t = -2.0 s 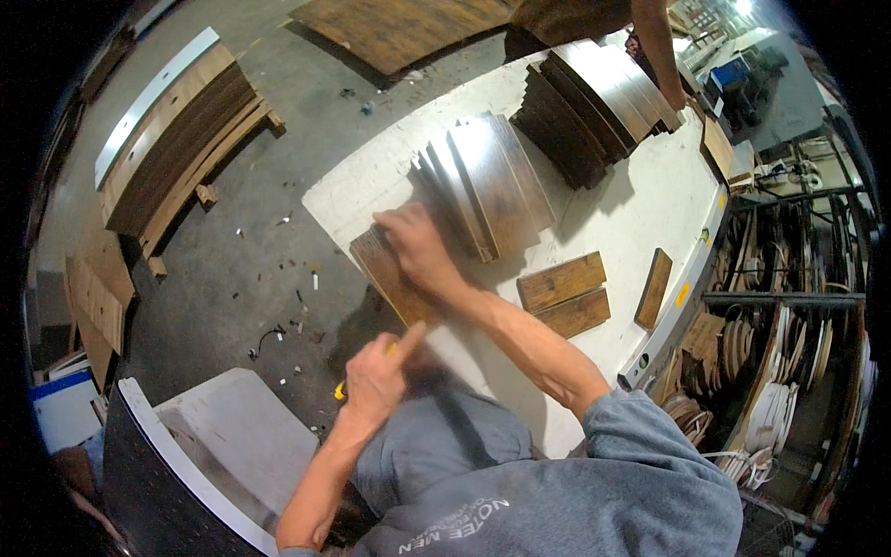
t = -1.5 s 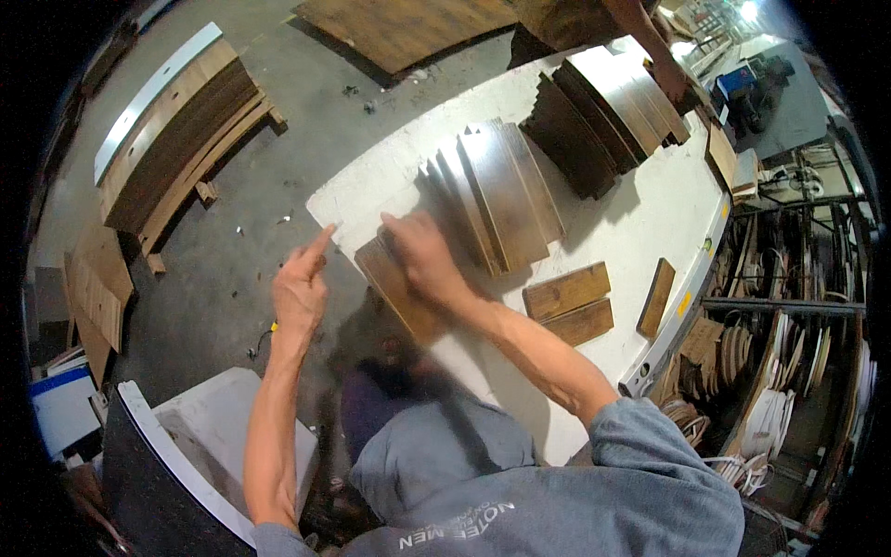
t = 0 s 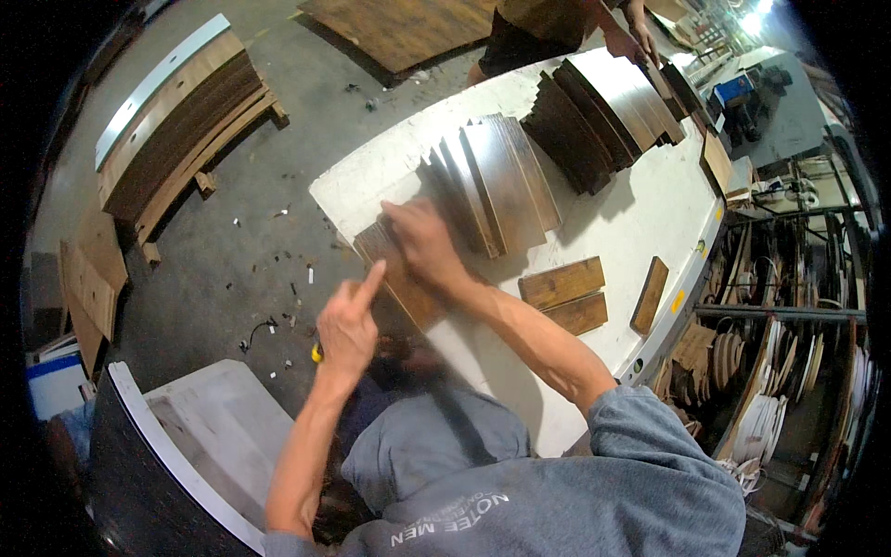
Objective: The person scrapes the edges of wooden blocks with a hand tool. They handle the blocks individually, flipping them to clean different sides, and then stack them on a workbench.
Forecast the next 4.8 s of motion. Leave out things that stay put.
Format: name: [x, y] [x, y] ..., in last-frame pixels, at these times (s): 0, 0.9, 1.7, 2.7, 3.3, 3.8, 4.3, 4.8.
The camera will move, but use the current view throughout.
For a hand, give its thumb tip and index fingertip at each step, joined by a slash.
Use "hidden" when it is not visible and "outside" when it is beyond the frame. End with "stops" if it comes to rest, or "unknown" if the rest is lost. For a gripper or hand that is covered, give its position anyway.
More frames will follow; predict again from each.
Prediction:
yellow utility knife: [344, 316] [305, 268] [352, 307] [367, 391] [328, 423] [331, 386] [320, 297] [343, 324]
left hand: [376, 308]/[389, 270] [323, 254]/[339, 219] [363, 285]/[363, 256] [377, 374]/[377, 342] [327, 408]/[307, 390] [335, 376]/[321, 350] [329, 281]/[333, 244] [364, 313]/[380, 275]
right hand: [400, 227]/[385, 205] [401, 236]/[385, 204] [396, 241]/[377, 224] [391, 237]/[372, 222] [405, 279]/[376, 265] [388, 284]/[400, 245] [390, 239]/[376, 213] [392, 234]/[379, 213]

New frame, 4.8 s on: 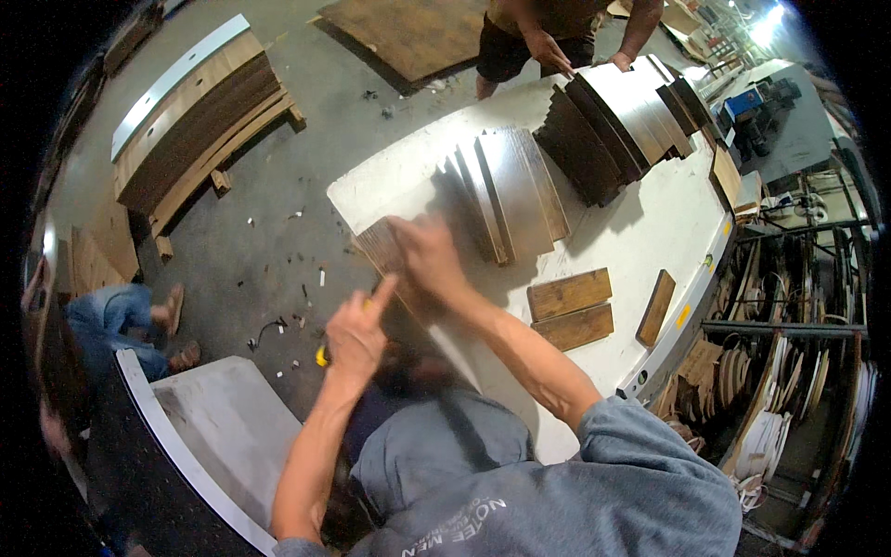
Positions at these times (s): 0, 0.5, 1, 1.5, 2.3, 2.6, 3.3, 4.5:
yellow utility knife: [354, 324] [368, 346] [317, 282] [371, 340] [399, 362] [390, 351] [298, 260] [324, 271]
left hand: [374, 315]/[392, 279] [387, 336]/[409, 305] [331, 267]/[350, 229] [386, 334]/[413, 301] [420, 359]/[441, 328] [415, 346]/[431, 311] [317, 250]/[323, 220] [329, 260]/[322, 234]

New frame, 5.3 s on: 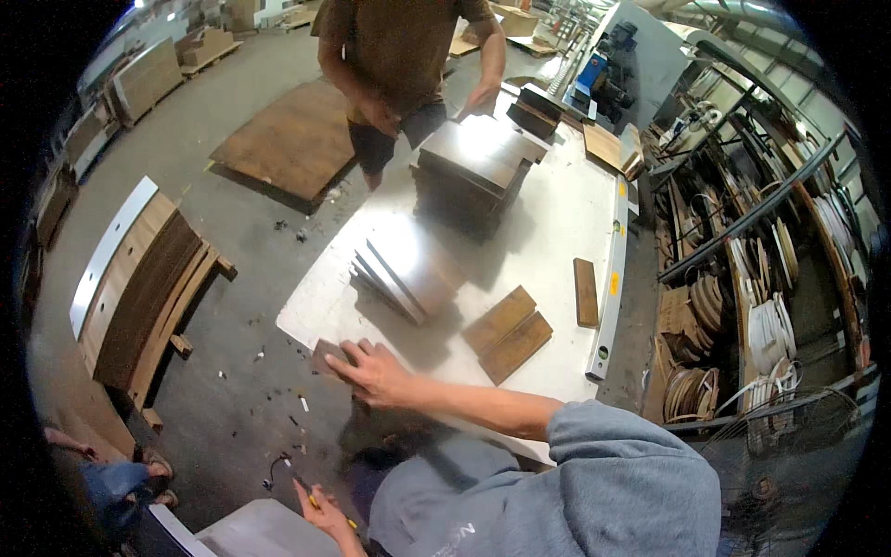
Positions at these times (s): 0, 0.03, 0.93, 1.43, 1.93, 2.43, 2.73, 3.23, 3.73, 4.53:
yellow utility knife: [323, 505] [323, 504] [346, 507] [349, 514] [353, 514] [358, 511] [376, 515] [396, 515] [405, 546] [348, 465]
brown wooden block: [351, 373] [356, 373] [398, 266] stops
brown wooden block: [517, 348] [517, 348] [517, 348] [517, 348] [521, 363] [386, 372] [385, 341] [386, 328] [375, 361] [357, 369]
left hand: [318, 493]/[296, 481] [320, 495]/[298, 485] [334, 495]/[310, 486] [335, 499]/[313, 495] [345, 495]/[324, 491] [353, 500]/[333, 496] [372, 506]/[353, 504] [389, 505]/[370, 501] [389, 537]/[368, 537] [350, 452]/[333, 438]
right hand: [351, 387]/[325, 353] [354, 388]/[326, 355] [422, 259]/[414, 239] [468, 346]/[453, 330] [525, 383]/[499, 361] [376, 379]/[357, 344] [365, 350]/[348, 318] [359, 343]/[346, 311] [344, 354]/[336, 326] [336, 334]/[324, 327]

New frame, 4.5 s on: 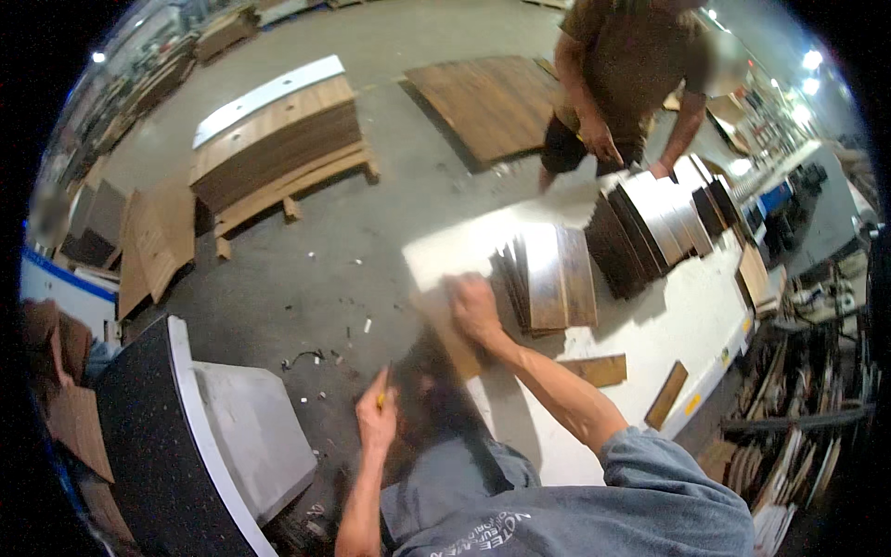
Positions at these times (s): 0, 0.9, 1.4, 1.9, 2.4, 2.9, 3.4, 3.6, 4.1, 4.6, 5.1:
yellow utility knife: [380, 401] [424, 384] [413, 370] [401, 323] [416, 365] [407, 349] [401, 360] [400, 355] [417, 369] [422, 383] [442, 409]
brown wooden block: [450, 331] [450, 332] [450, 334] [437, 333] [461, 341] [469, 338] [458, 345] [459, 345] [469, 344] [463, 344] [460, 343]
left hand: [390, 392]/[385, 371] [439, 386]/[465, 359] [432, 361]/[449, 338] [412, 315]/[416, 289] [428, 348]/[441, 324] [421, 334]/[432, 308] [414, 342]/[420, 315] [412, 339]/[419, 310] [428, 353]/[433, 323] [432, 371]/[443, 339] [458, 403]/[475, 375]
right hand: [453, 291]/[447, 278] [451, 291]/[445, 283] [449, 295]/[444, 284] [448, 291]/[446, 283] [467, 315]/[458, 292] [471, 313]/[459, 290] [463, 314]/[449, 296] stops

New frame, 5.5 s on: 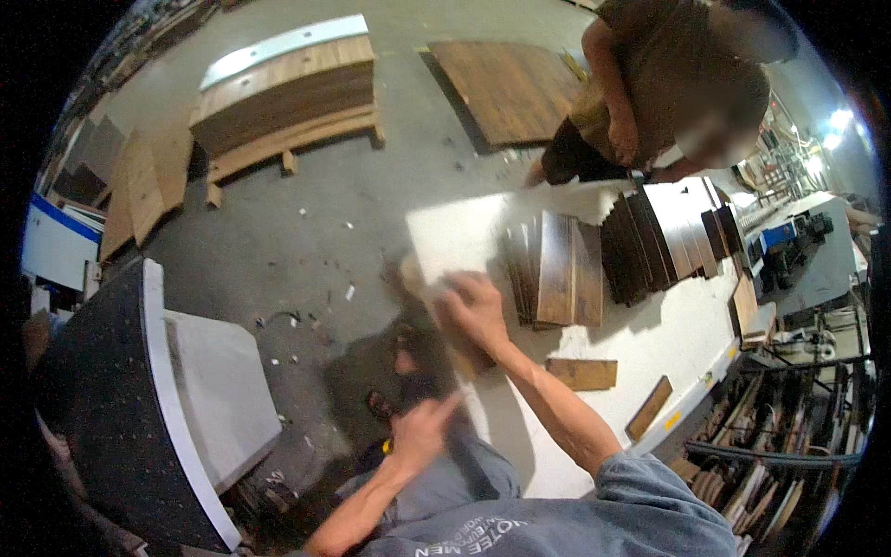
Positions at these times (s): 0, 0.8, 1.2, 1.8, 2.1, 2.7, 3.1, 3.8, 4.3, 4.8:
yellow utility knife: [422, 422] [340, 421] [352, 421] [360, 403] [378, 334] [392, 317] [402, 343] [391, 315] [404, 352] [410, 350]
brown wooden block: [458, 331] [460, 314] [461, 303] [461, 297] [441, 301] stops
left hand: [433, 412]/[451, 387] [347, 414]/[334, 391] [355, 409]/[341, 387] [370, 398]/[364, 371] [387, 329]/[388, 301] [406, 308]/[429, 280] [419, 330]/[441, 306] [409, 310]/[433, 282] [425, 347]/[448, 323] [423, 348]/[453, 323]
right hand: [446, 296]/[450, 272] [465, 377]/[437, 351] [466, 320]/[470, 285] [454, 307]/[451, 265] [446, 300]/[448, 269] [460, 294]/[455, 271] [464, 295]/[456, 270] [464, 299]/[455, 269] [451, 264]/[447, 240] [445, 261]/[440, 251]

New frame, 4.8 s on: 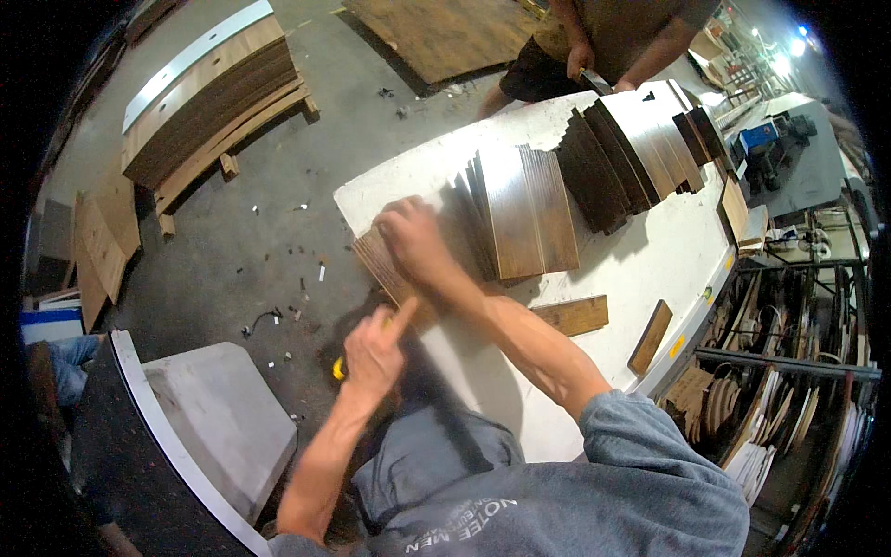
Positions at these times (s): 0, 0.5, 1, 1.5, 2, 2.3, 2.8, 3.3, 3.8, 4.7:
yellow utility knife: [373, 338] [401, 375] [382, 363] [304, 265] [307, 268] [322, 284] [325, 290] [366, 328] [357, 323] [353, 318]
left hand: [387, 331]/[410, 297] [416, 359]/[434, 331] [402, 351]/[419, 322] [328, 255]/[337, 224] [325, 256]/[336, 224] [338, 270]/[352, 237] [340, 282]/[356, 242] [387, 330]/[411, 294] [379, 309]/[400, 285] [369, 304]/[386, 274]
right hand: [387, 231]/[380, 222] [391, 229]/[382, 218] [388, 227]/[381, 219] [385, 231]/[381, 221] [391, 230]/[384, 221] [389, 230]/[382, 220] [392, 231]/[384, 218] [392, 231]/[382, 218] [390, 229]/[383, 220] [422, 270]/[410, 238]

